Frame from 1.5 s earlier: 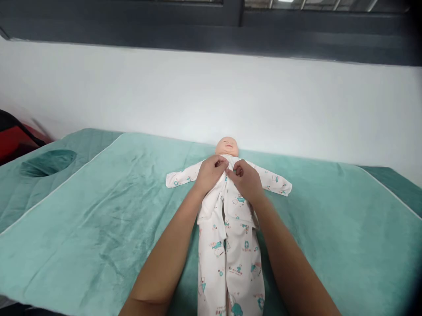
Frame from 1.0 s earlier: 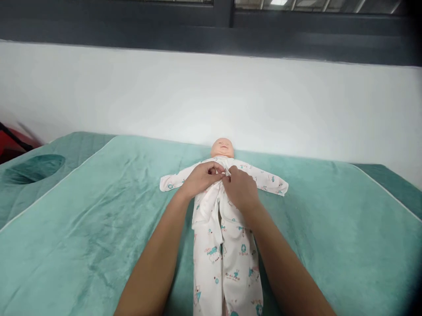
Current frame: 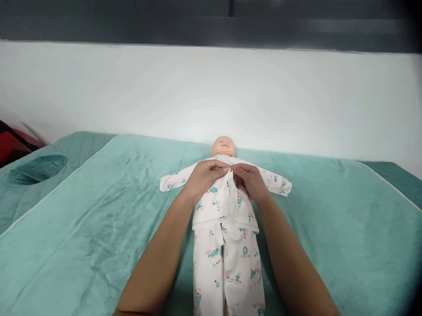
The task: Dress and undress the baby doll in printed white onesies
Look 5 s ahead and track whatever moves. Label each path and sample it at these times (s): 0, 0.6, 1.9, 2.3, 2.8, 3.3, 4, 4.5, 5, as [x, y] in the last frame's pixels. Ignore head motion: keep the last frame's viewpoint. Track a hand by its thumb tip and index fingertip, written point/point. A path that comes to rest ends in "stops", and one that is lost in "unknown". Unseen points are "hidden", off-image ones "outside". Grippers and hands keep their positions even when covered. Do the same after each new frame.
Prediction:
white onesie outfit with teal print: [226, 207] [225, 207] [224, 207] [224, 207] [224, 208] [218, 223] [224, 213] [221, 213] [221, 215]
left hand: [229, 169]/[231, 169] [229, 168]/[229, 170] [226, 168]/[227, 166] [226, 167]/[226, 165] [223, 174]/[225, 173] [222, 188]/[226, 188] [227, 197]/[226, 199] [223, 192]/[223, 194] [225, 194]/[221, 195]
right hand: [232, 167]/[231, 176] [231, 171]/[228, 169] [230, 171]/[229, 165] [229, 169]/[228, 166] [227, 170]/[233, 178] [223, 204]/[229, 207] [233, 191]/[236, 196] [226, 191]/[228, 201] [228, 189]/[230, 201]

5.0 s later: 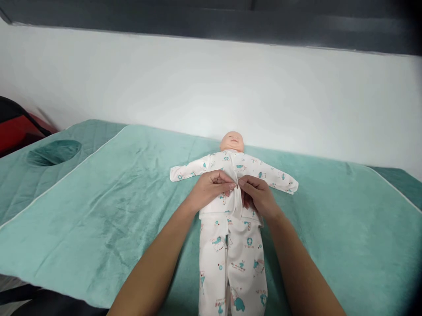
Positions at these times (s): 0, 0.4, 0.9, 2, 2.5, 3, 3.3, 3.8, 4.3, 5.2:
left hand: [236, 185]/[231, 186] [234, 182]/[231, 184] [236, 186]/[233, 186] [227, 185]/[228, 181] [232, 184]/[230, 183] [229, 185]/[229, 180] [230, 185]/[228, 179] [232, 183]/[224, 181] [231, 182]/[220, 182] [221, 183]/[231, 183]
right hand: [239, 181]/[239, 192] [236, 186]/[235, 186] [232, 190]/[239, 186] [231, 189]/[236, 185] [230, 189]/[238, 185] [233, 182]/[238, 184] [232, 185]/[238, 185] [233, 184]/[239, 185] [233, 187]/[237, 184] [242, 176]/[244, 177]

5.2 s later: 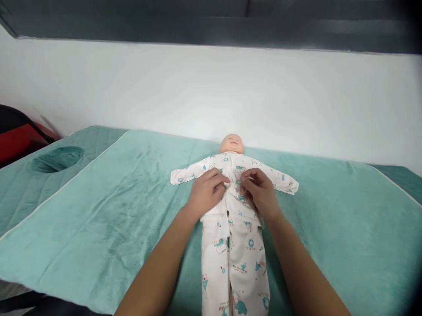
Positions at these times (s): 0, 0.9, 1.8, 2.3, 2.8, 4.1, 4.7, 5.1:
white onesie outfit with teal print: [232, 205] [230, 195] [233, 197] [245, 207] [245, 209] [241, 220] [238, 197] [245, 195]
baby doll: [231, 145] [231, 145] [231, 145] [231, 145] [231, 145] [231, 145] [238, 140] [249, 143]
left hand: [221, 186]/[231, 185] [177, 182]/[174, 176] [183, 192]/[182, 183] [231, 222]/[239, 206] [216, 231]/[221, 220] [197, 309]/[206, 291] [228, 194]/[219, 174] [217, 202]/[215, 191]
right hand: [241, 178]/[244, 179] [292, 185]/[296, 190] [272, 201]/[273, 195] [263, 220]/[253, 215] [262, 230]/[255, 224] [284, 273]/[272, 268] [260, 186]/[261, 179] [268, 187]/[265, 181]

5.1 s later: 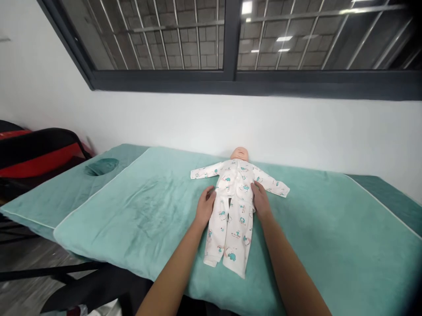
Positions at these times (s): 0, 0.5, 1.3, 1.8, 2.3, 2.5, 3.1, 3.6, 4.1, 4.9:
crumpled bundle of white baby clothes: [107, 310] [107, 310] [179, 229] [259, 202] [267, 194] [269, 200] [294, 218] [309, 223] stops
right hand: [252, 184]/[252, 182] [265, 214]/[262, 211] [212, 295]/[222, 207] [313, 210]/[281, 176] [285, 230]/[265, 202] [279, 227]/[268, 194] [307, 232]/[305, 211] [241, 165]/[245, 165] [239, 162]/[239, 165] [239, 159]/[238, 163]

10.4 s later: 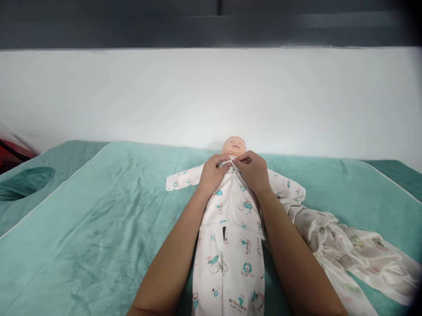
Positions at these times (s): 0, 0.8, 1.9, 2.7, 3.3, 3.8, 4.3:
left hand: [230, 163]/[232, 161] [227, 163]/[229, 165] [230, 163]/[231, 164] [233, 175]/[237, 178] [237, 182]/[239, 179] [234, 181]/[237, 178] [234, 179]/[235, 178]
right hand: [236, 161]/[238, 162] [236, 164]/[235, 164] [237, 160]/[239, 158] [238, 183]/[242, 185] [241, 181]/[242, 181] stops

